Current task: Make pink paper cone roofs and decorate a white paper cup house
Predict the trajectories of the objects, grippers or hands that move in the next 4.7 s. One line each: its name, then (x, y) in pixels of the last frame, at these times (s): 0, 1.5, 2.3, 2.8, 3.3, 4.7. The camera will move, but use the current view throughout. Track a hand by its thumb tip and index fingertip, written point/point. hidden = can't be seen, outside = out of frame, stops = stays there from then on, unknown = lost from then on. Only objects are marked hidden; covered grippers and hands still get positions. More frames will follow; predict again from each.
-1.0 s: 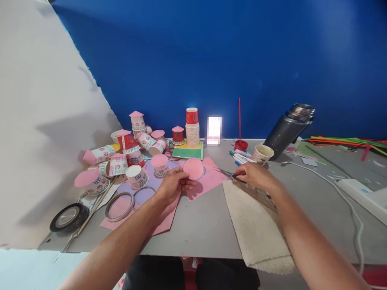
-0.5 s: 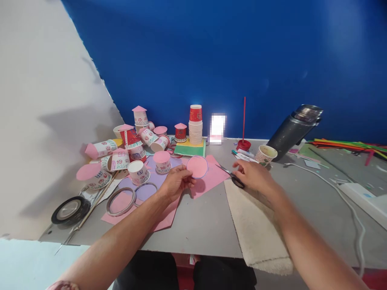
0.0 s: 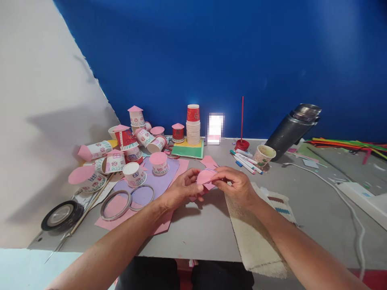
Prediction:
left hand: (206, 190)/(205, 176) (204, 183)/(200, 190) (208, 185)/(204, 191) (204, 186)/(198, 194) (206, 188)/(206, 194) (205, 189)/(202, 195)
right hand: (213, 180)/(211, 183) (208, 184)/(213, 189) (209, 182)/(214, 190) (206, 183)/(211, 191) (206, 185)/(214, 193) (215, 193)/(216, 194)

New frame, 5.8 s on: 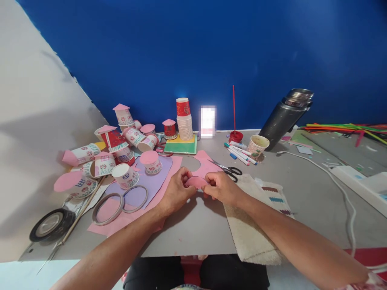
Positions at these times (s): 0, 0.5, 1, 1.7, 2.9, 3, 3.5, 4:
pink paper circle: (196, 183) (192, 180) (186, 171) (180, 170) (180, 172) (178, 169) (175, 168) (174, 167)
black-handled scissors: (226, 169) (226, 169) (225, 168) (219, 161) (200, 179) (199, 179) (199, 182) (198, 183)
left hand: (195, 189)/(191, 182) (195, 178)/(195, 181) (189, 172)/(187, 172) (182, 173)/(184, 170) (185, 171)/(183, 172) (182, 169)/(181, 170) (180, 167)/(179, 168) (180, 167)/(178, 168)
right hand: (204, 190)/(209, 191) (211, 172)/(214, 177) (233, 174)/(236, 174) (220, 170)/(224, 172) (198, 188)/(202, 188) (196, 189)/(201, 191) (196, 192)/(203, 194) (195, 192)/(204, 195)

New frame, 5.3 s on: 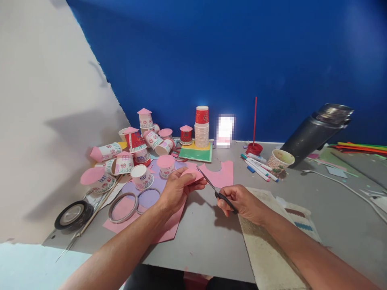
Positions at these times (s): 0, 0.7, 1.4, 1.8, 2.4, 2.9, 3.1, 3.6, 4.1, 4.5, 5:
pink paper circle: (193, 175) (192, 174) (191, 178) (191, 178) (194, 179) (210, 193) (211, 193) (215, 188) (214, 189) (213, 199) (217, 198)
black-handled scissors: (216, 193) (216, 193) (216, 196) (217, 197) (217, 195) (224, 185) (226, 183) (228, 182) (223, 185) (243, 164) (237, 165)
left hand: (198, 175)/(197, 176) (198, 175)/(198, 176) (197, 178)/(197, 178) (197, 180)/(195, 180) (200, 182)/(195, 183) (216, 198)/(213, 198) (214, 202)/(212, 195) (208, 193)/(207, 186) (213, 187)/(210, 191) (213, 193)/(210, 197) (220, 193)/(220, 192)
right hand: (215, 203)/(224, 210) (214, 208)/(222, 210) (214, 210)/(226, 211) (214, 212)/(227, 212) (217, 207)/(226, 209) (217, 202)/(219, 193) (217, 202)/(221, 193) (219, 196)/(224, 191) (214, 201)/(221, 195) (235, 169)/(239, 172) (236, 172)/(242, 170)

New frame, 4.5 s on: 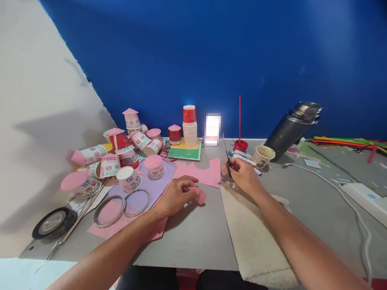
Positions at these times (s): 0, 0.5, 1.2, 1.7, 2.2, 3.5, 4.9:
pink paper circle: (199, 196) (203, 195) (204, 181) (202, 182) (206, 187) (185, 166) (185, 164)
black-handled scissors: (228, 160) (223, 162) (209, 177) (212, 173) (214, 172) (205, 186) (205, 186)
left hand: (198, 190)/(196, 195) (206, 189)/(206, 189) (203, 176)/(204, 179) (199, 190)/(204, 178) (208, 188)/(206, 191) (187, 167)/(182, 171) (185, 165)/(178, 171)
right hand: (220, 166)/(225, 168) (222, 169)/(228, 166) (207, 184)/(210, 186) (208, 183)/(211, 184) (208, 180)/(215, 182) (201, 193)/(211, 197) (203, 194)/(214, 199)

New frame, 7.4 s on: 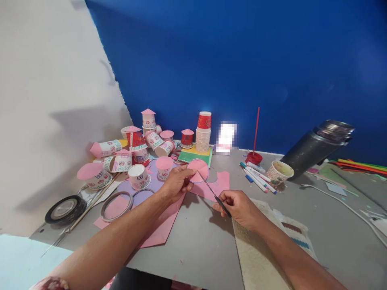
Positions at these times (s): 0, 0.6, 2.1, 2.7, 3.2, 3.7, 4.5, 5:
pink paper circle: (198, 170) (196, 171) (214, 187) (214, 192) (215, 200) (213, 197) (215, 201) (216, 203)
black-handled scissors: (215, 196) (217, 195) (224, 186) stops
left hand: (198, 171)/(191, 175) (196, 171)/(190, 175) (214, 194)/(211, 190) (219, 195)/(216, 196) (217, 198)/(220, 194) (217, 193)/(216, 193) (218, 197)/(218, 193) (217, 195)/(213, 201)
right hand: (212, 204)/(223, 210) (214, 204)/(225, 207) (224, 187)/(225, 191) (222, 189)/(224, 197) (225, 203)/(229, 206) (219, 195)/(227, 203) (220, 194)/(221, 199) (218, 195)/(220, 201)

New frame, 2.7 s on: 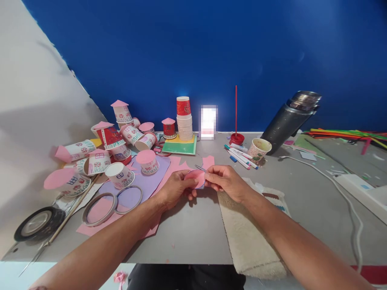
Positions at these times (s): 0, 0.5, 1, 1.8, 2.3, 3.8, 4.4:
pink paper circle: (197, 179) (199, 186) (196, 183) (199, 187) stops
left hand: (201, 180)/(200, 182) (200, 184)/(203, 179) (199, 179)/(199, 180) (201, 182)/(201, 179) (200, 181)/(196, 187) (186, 169)/(189, 173) (200, 180)/(195, 184)
right hand: (203, 174)/(206, 181) (209, 187)/(213, 189) (202, 181)/(210, 186) (202, 180)/(204, 184) (201, 181)/(204, 186) (205, 182)/(210, 188) (205, 179)/(207, 186)

